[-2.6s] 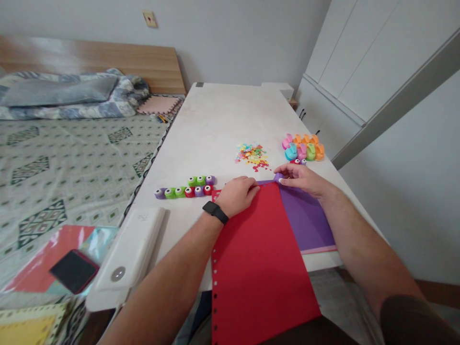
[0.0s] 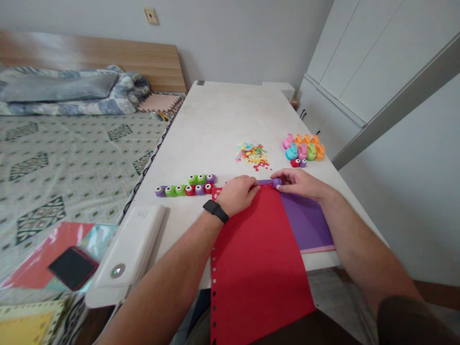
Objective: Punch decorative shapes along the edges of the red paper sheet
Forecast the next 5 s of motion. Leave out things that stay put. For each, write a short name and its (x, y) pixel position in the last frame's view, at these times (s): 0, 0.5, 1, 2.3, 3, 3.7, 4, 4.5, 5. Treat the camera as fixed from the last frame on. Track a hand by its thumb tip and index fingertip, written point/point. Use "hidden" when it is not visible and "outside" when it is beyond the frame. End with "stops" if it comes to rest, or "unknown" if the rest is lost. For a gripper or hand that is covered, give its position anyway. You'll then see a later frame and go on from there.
small purple craft punch: (277, 183) (276, 183) (277, 184) (276, 184) (276, 184) (278, 179) (280, 171) (282, 165) (282, 167)
left hand: (259, 187)/(257, 190) (259, 188)/(257, 191) (259, 188)/(257, 190) (275, 193)/(268, 178) (281, 195)/(273, 187) (269, 191)/(265, 185) (263, 190)/(263, 189) (262, 194)/(263, 193) (259, 199)/(260, 199)
right hand: (277, 189)/(270, 179) (277, 190)/(270, 181) (277, 191)/(270, 183) (277, 191)/(271, 183) (278, 192)/(271, 186) (277, 187)/(272, 179) (279, 172)/(276, 168) (285, 159)/(280, 168) (284, 160)/(279, 168)

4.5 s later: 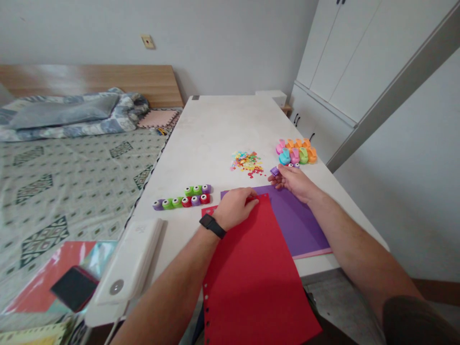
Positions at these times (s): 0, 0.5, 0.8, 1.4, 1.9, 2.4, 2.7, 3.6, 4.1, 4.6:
small purple craft punch: (275, 172) (274, 173) (274, 172) (275, 168) (262, 169) (263, 169) (264, 170) (263, 165) (281, 154) (305, 168)
right hand: (276, 165)/(273, 174) (276, 166)/(272, 174) (276, 166)/(272, 175) (278, 162)/(277, 170) (260, 165)/(268, 170) (262, 163)/(269, 168) (261, 165)/(269, 168) (263, 159)/(269, 163) (284, 153)/(289, 156) (304, 165)/(303, 164)

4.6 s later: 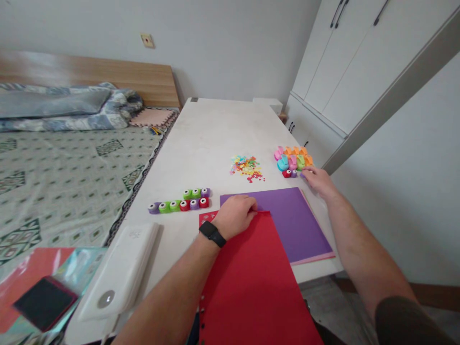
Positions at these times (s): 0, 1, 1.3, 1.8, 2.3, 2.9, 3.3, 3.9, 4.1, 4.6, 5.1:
red paper sheet: (249, 277) (249, 277) (249, 277) (250, 279) (251, 283) (249, 285) (248, 285) (248, 279) (253, 276) (276, 255) (280, 245)
small green craft punch: (188, 195) (188, 195) (188, 195) (188, 195) (188, 195) (188, 195) (186, 192) (254, 171) (265, 181) (273, 179) (259, 179)
left hand: (252, 212)/(255, 213) (252, 212)/(256, 213) (253, 212)/(255, 212) (254, 212)/(256, 212) (255, 213)/(255, 213) (256, 209)/(264, 198) (257, 209)/(262, 201) (255, 209)/(253, 210) (253, 205)/(252, 207) (246, 195)/(242, 199) (250, 195)/(246, 199)
right hand: (301, 172)/(300, 171) (300, 173)/(303, 171) (300, 173)/(303, 171) (301, 175)/(303, 171) (279, 167)/(282, 159) (186, 195)/(185, 188) (187, 192)/(186, 189) (255, 174)/(258, 168) (265, 185)/(263, 175) (274, 184)/(270, 174) (259, 187)/(254, 175)

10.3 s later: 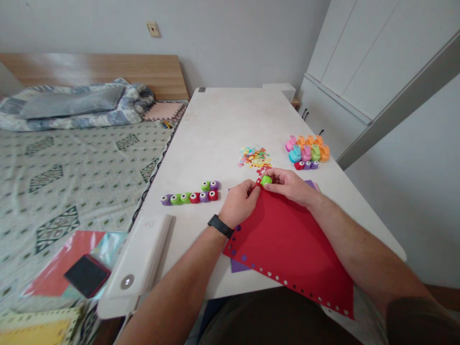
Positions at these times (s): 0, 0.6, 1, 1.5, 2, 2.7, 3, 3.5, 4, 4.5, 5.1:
small green craft punch: (267, 180) (267, 180) (266, 180) (267, 181) (267, 180) (265, 185) (265, 185) (267, 182) (269, 175) (273, 169) (269, 172)
left hand: (260, 188)/(259, 195) (260, 188)/(260, 195) (260, 188)/(260, 195) (260, 188)/(259, 196) (266, 185)/(263, 191) (272, 190)/(262, 197) (270, 191)/(261, 198) (270, 191)/(261, 197) (264, 192)/(260, 196) stops
right hand: (264, 187)/(261, 179) (264, 188)/(261, 180) (264, 188)/(261, 181) (263, 188)/(262, 182) (263, 188)/(263, 183) (265, 194)/(261, 187) (267, 194)/(261, 188) (264, 188)/(263, 184) (271, 172)/(268, 175) (277, 163)/(272, 172) (272, 167)/(269, 171)

